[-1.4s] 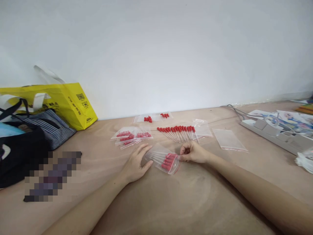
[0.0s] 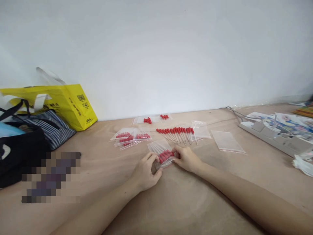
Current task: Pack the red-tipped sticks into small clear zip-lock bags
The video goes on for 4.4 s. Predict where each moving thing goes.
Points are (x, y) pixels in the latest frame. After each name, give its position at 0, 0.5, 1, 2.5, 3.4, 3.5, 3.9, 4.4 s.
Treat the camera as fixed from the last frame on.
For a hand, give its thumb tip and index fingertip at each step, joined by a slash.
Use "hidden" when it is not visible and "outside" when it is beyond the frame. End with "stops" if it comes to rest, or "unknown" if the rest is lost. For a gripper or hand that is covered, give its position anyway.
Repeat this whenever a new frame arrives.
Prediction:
left hand: (159, 169)/(160, 164) (155, 165)/(158, 166) (152, 167)/(157, 164) (162, 159)/(163, 161) (152, 159)/(154, 160) (151, 159)/(154, 160) (154, 154)/(153, 149) (160, 153)/(159, 148)
right hand: (174, 159)/(172, 155) (172, 158)/(173, 157) (176, 161)/(172, 159) (173, 157)/(174, 160) (170, 157)/(173, 161) (171, 156)/(173, 161) (171, 159)/(168, 161) (172, 168)/(168, 166)

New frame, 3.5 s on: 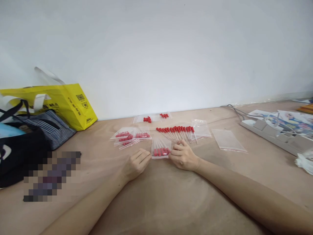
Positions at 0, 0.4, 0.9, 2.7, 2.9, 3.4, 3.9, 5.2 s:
clear zip bag of red-tipped sticks: (160, 148) (160, 150) (158, 150) (144, 132) stops
clear zip-lock bag: (228, 140) (228, 140) (228, 140) (188, 153) (159, 173) (159, 168) (158, 166) (159, 163)
red-tipped clear stick: (194, 134) (194, 134) (194, 134) (194, 134) (194, 134) (194, 134) hidden (169, 156)
left hand: (151, 158)/(153, 160) (153, 153)/(153, 149) (160, 152)/(159, 148) (147, 152)/(149, 150) (146, 154)/(148, 152) (156, 173)/(160, 159) (163, 178)/(163, 158) (164, 174)/(165, 155)
right hand: (171, 156)/(173, 160) (171, 158)/(168, 160) (172, 167)/(168, 165) (183, 143)/(181, 141) (154, 160)/(153, 153) (195, 132)/(196, 132) unknown

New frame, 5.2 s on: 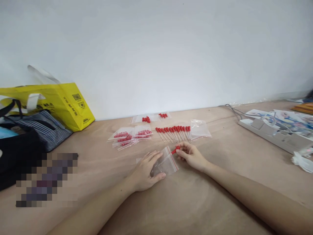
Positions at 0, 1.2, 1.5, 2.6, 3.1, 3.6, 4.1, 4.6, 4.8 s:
clear zip-lock bag: (158, 164) (165, 161) stops
red-tipped clear stick: (169, 156) (165, 162) stops
red-tipped clear stick: (190, 134) (190, 134) (190, 134) (192, 138) (183, 149) (188, 145) (174, 158) (168, 164) (166, 165)
left hand: (164, 175)/(164, 155) (159, 176)/(162, 161) (158, 176)/(162, 162) (158, 176)/(162, 162) (157, 171)/(162, 162) stops

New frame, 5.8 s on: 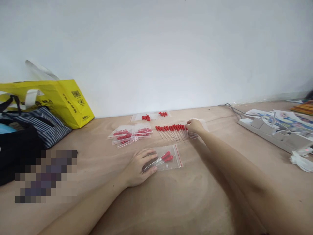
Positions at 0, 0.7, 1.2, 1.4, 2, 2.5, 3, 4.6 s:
red-tipped clear stick: (187, 133) (189, 139) (183, 149) (189, 143) (177, 152) (168, 158) (164, 159) (159, 158)
right hand: (187, 126)/(186, 126) (192, 126)/(195, 127) (188, 135)/(191, 137) (195, 131)/(198, 133) (183, 141)/(187, 143) (175, 161)/(170, 158) (176, 163)/(169, 157) (184, 125)/(184, 126)

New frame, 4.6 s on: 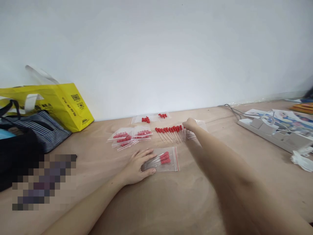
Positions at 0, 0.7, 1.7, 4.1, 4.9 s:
red-tipped clear stick: (184, 132) (183, 144) (181, 147) (155, 159) hidden
red-tipped clear stick: (182, 133) (182, 133) (182, 133) (181, 132) (180, 145)
right hand: (184, 126)/(184, 127) (190, 134)/(192, 137) (189, 138)/(190, 142) (176, 125)/(177, 125) (182, 142)/(186, 137)

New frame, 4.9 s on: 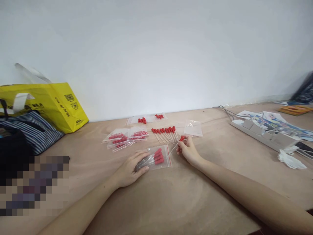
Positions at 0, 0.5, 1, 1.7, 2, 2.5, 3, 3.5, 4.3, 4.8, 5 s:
clear zip-lock bag: (153, 159) (154, 158) (152, 158) (152, 159) (153, 158) (154, 157) (152, 157) (151, 161) (153, 157) (152, 152) (152, 153)
red-tipped clear stick: (176, 146) (173, 151) (165, 158) (154, 159) (153, 158) hidden hidden hidden hidden hidden hidden
left hand: (147, 167)/(150, 155) (148, 167)/(152, 154) (148, 167)/(152, 154) (148, 167)/(153, 153) (147, 167)/(150, 150) (147, 167)/(152, 158) (138, 154)/(139, 147) (135, 151)/(136, 145) (152, 177)/(152, 171) (143, 169)/(146, 168) (141, 165)/(145, 164)
right hand: (178, 142)/(182, 138) (175, 150)/(180, 147) (169, 159)/(172, 156) (164, 165)/(164, 164) (162, 164)/(164, 164) (175, 150)/(170, 147) (168, 151)/(167, 149) (160, 152)/(163, 156) (171, 163)/(164, 160) (166, 163)/(166, 163) (166, 162)/(166, 163)

